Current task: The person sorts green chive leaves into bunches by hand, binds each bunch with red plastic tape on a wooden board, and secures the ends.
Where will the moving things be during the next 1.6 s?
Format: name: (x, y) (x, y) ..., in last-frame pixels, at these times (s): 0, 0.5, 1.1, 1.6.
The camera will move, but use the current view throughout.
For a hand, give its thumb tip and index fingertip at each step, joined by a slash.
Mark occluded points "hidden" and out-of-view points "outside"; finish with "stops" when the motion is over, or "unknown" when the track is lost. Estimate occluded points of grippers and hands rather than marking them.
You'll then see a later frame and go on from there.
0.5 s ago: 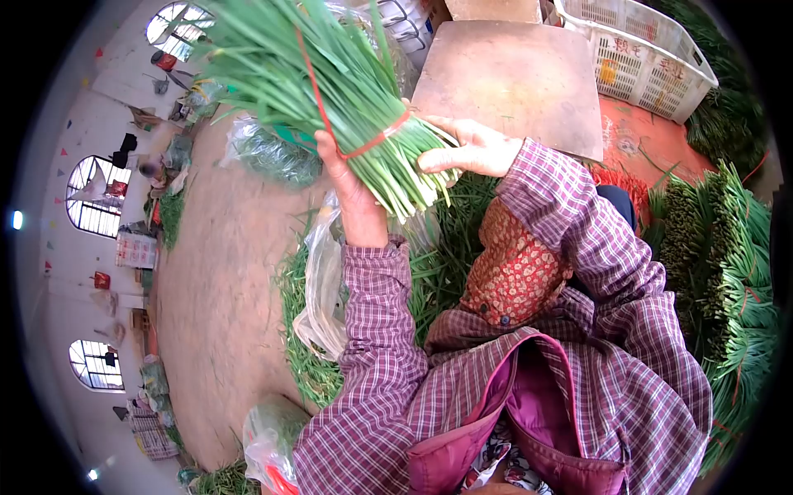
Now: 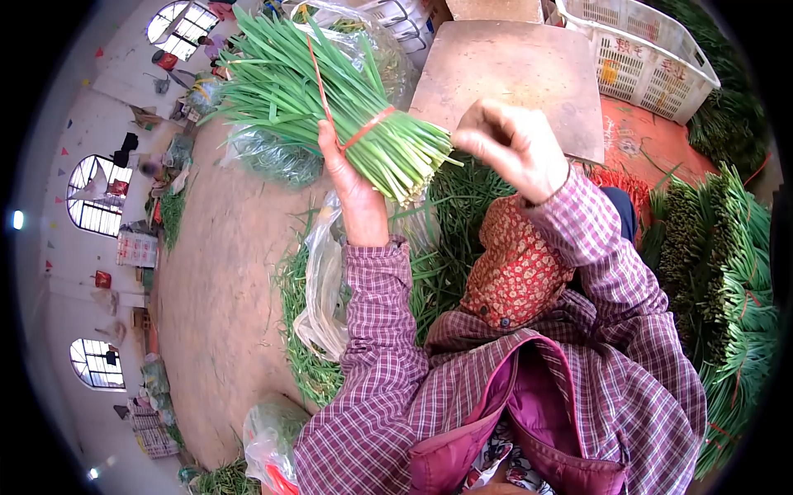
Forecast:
chive bunch tied with red tape: (341, 111) (339, 109) (338, 107) (291, 140)
left hand: (315, 125)/(353, 100) (322, 127)/(352, 100) (322, 124)/(350, 97) (257, 150)/(263, 114)
right hand: (460, 141)/(471, 138) (458, 176)/(468, 160) (458, 163)/(465, 150) (577, 140)/(583, 142)

